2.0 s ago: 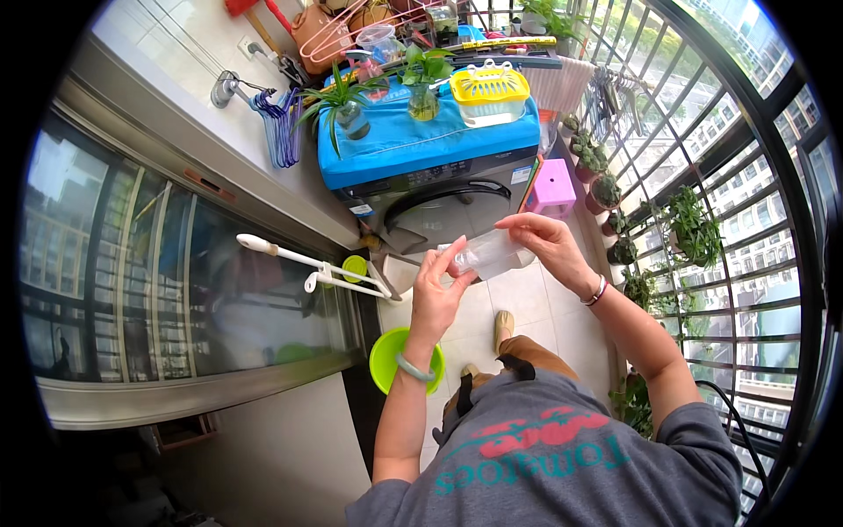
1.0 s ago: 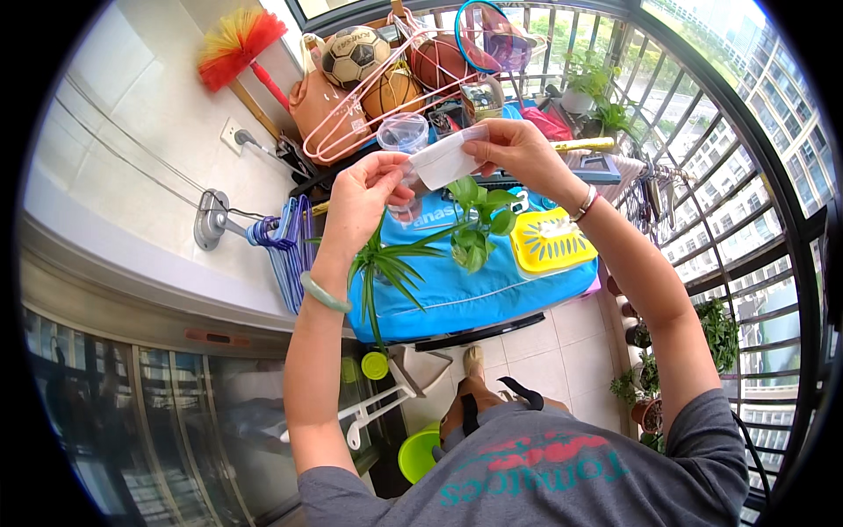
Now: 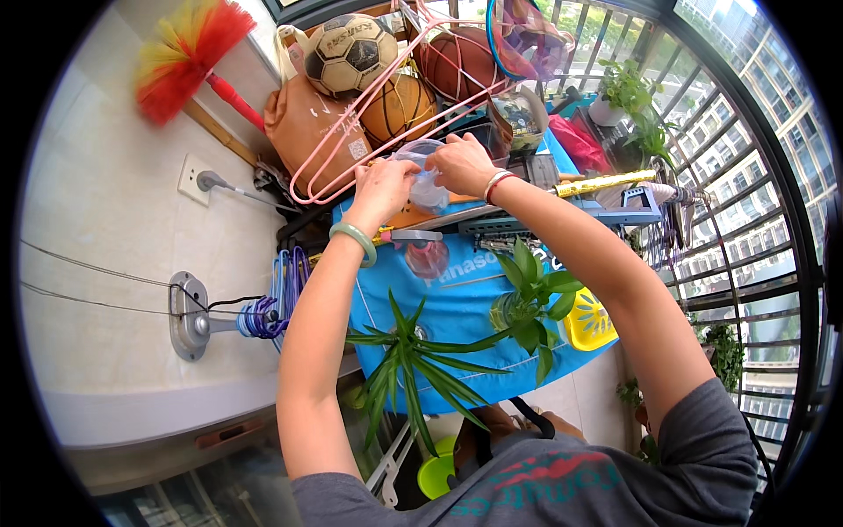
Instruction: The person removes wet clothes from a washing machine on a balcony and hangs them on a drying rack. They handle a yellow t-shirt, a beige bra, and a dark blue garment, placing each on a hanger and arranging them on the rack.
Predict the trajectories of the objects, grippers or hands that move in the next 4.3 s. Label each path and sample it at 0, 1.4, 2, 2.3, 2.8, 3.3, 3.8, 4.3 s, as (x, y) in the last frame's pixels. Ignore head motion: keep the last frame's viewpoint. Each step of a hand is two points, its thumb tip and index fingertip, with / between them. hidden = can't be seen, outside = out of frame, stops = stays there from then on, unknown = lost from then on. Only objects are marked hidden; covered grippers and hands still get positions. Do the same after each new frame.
blue washing machine cover: (468, 329) (498, 327) (495, 330) (495, 333) (495, 322) (493, 324) (491, 328) (490, 349)
left hand: (414, 178)/(415, 172) (489, 391)/(487, 380) (477, 376)/(471, 371) (389, 404)/(362, 395) (367, 395)/(356, 382) (367, 394)/(356, 381) (371, 394)/(361, 381) (418, 447)/(411, 446)
right hand: (439, 184)/(435, 173) (554, 358)/(542, 365) (557, 347)/(542, 352) (599, 346)/(591, 345) (613, 318)/(611, 319) (619, 314)/(614, 315) (614, 315)/(613, 317) (558, 411)/(554, 415)

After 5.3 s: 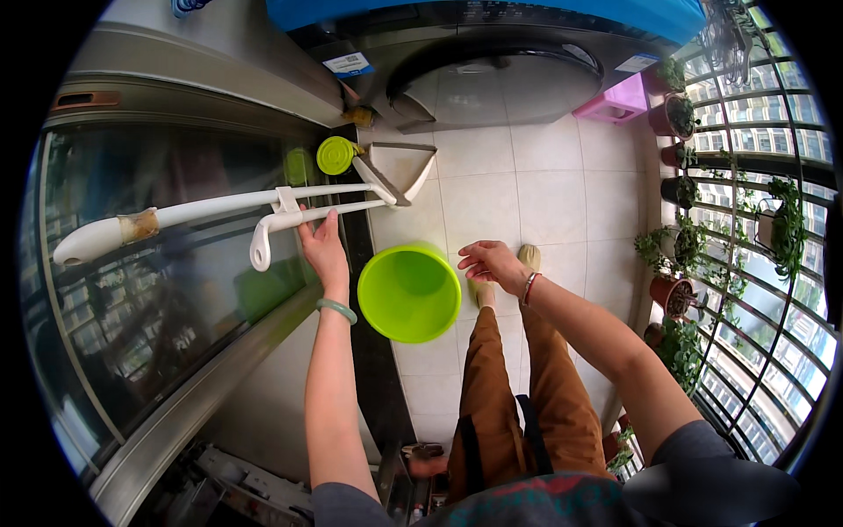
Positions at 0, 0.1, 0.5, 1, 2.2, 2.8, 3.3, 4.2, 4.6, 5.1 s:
lime green plastic bucket: (408, 294) (408, 294) (408, 294) (404, 275) (431, 354) (390, 405) (358, 445) (343, 492) (330, 484) (338, 473)
left hand: (330, 212)/(306, 205) (337, 228)/(313, 220) (405, 331)/(395, 338) (413, 319)/(417, 319) (447, 413)/(446, 405) (422, 448)/(421, 441) (396, 472)/(395, 465) (385, 489)/(387, 483) (364, 486)/(367, 480) (360, 479)/(368, 469)
right hand: (468, 249)/(462, 254) (469, 256)/(464, 262) (484, 275)/(481, 279) (477, 286)/(474, 289) (498, 399)/(494, 393) (471, 435)/(466, 430) (427, 453)/(422, 450) (339, 478)/(349, 469) (327, 467)/(332, 462) (337, 457)/(341, 453)

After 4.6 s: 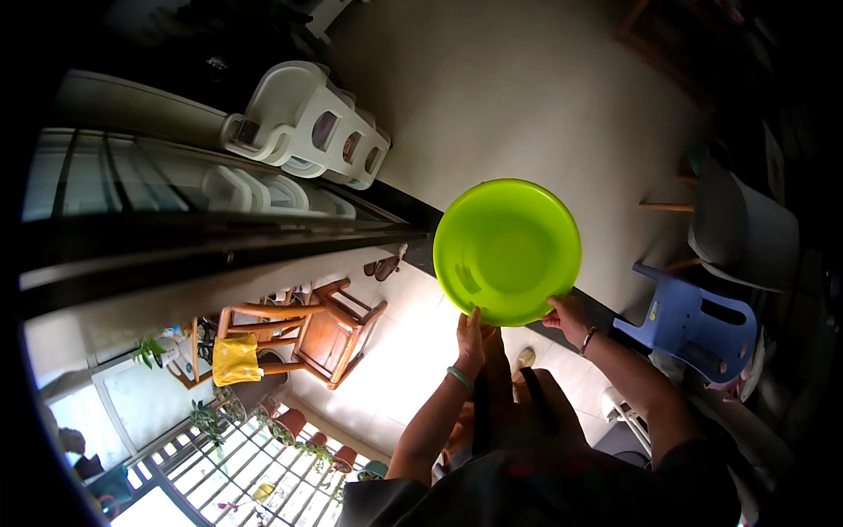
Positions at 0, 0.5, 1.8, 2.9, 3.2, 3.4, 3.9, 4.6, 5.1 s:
lime green plastic bucket: (507, 252) (445, 171) (415, 187) stops
left hand: (479, 309)/(478, 306) (434, 223)/(433, 228) (473, 293)/(481, 274) (556, 503)/(543, 500) outside outside outside outside outside
right hand: (547, 296)/(544, 300) (479, 203)/(478, 209) (504, 226)/(490, 249) (510, 498)/(528, 501) outside outside outside outside outside

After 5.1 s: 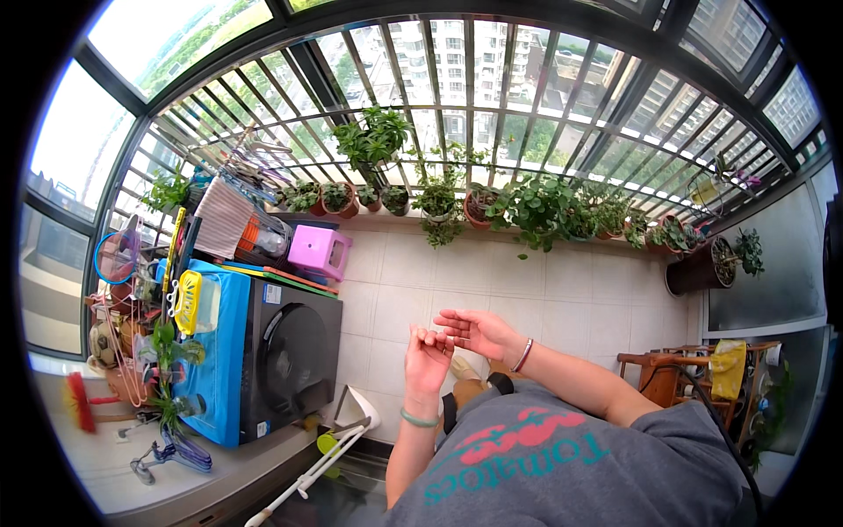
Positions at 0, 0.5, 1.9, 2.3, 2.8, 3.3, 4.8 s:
left hand: (411, 326)/(421, 337) (400, 309)/(405, 310) (578, 231)/(587, 219) (688, 233)/(692, 223) (773, 227)/(775, 227) (799, 242)/(798, 247) (820, 307)/(819, 306)
right hand: (458, 310)/(442, 312) (437, 277)/(437, 286) (614, 238)/(593, 226) (711, 244)/(696, 229) (792, 262)/(784, 243) (814, 291)/(809, 285) unknown

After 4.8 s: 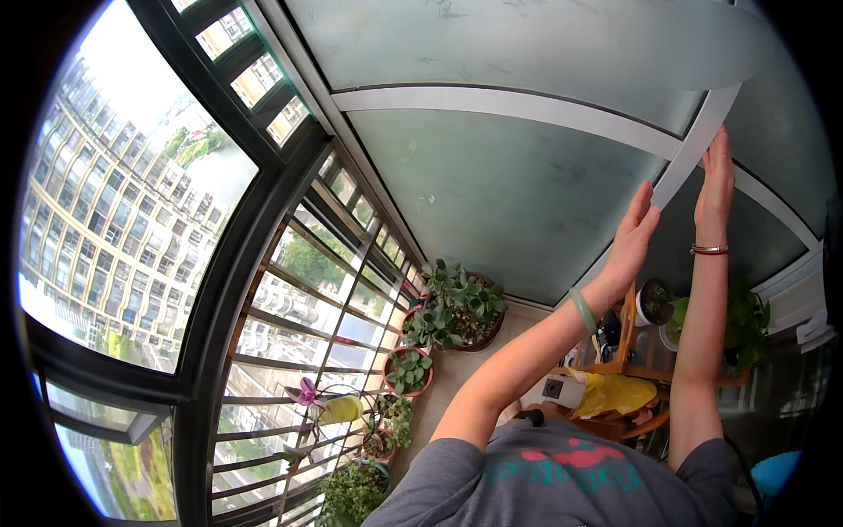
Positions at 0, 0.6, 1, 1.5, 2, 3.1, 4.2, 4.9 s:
left hand: (655, 208)/(645, 181) (599, 214)/(596, 189) (408, 324)/(422, 286) (326, 507)/(318, 484) outside outside unknown
right hand: (729, 139)/(721, 127) (728, 143)/(724, 127) (523, 221)/(476, 211) (333, 442)/(320, 453) outside outside unknown

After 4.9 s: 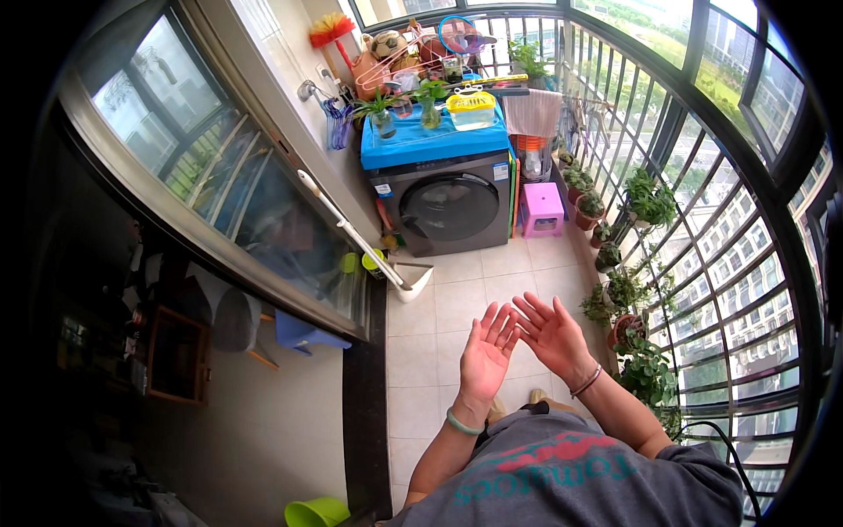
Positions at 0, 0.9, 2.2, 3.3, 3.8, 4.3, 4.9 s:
left hand: (476, 321)/(496, 305) (459, 284)/(462, 272) (373, 174)/(367, 177) (372, 191)/(370, 188) (372, 190)/(370, 187) (372, 192)/(370, 189) (388, 133)/(376, 131)
right hand: (556, 298)/(524, 295) (508, 263)/(485, 263) (436, 136)/(433, 146) (433, 134)/(445, 124) (427, 131)/(441, 127) stops

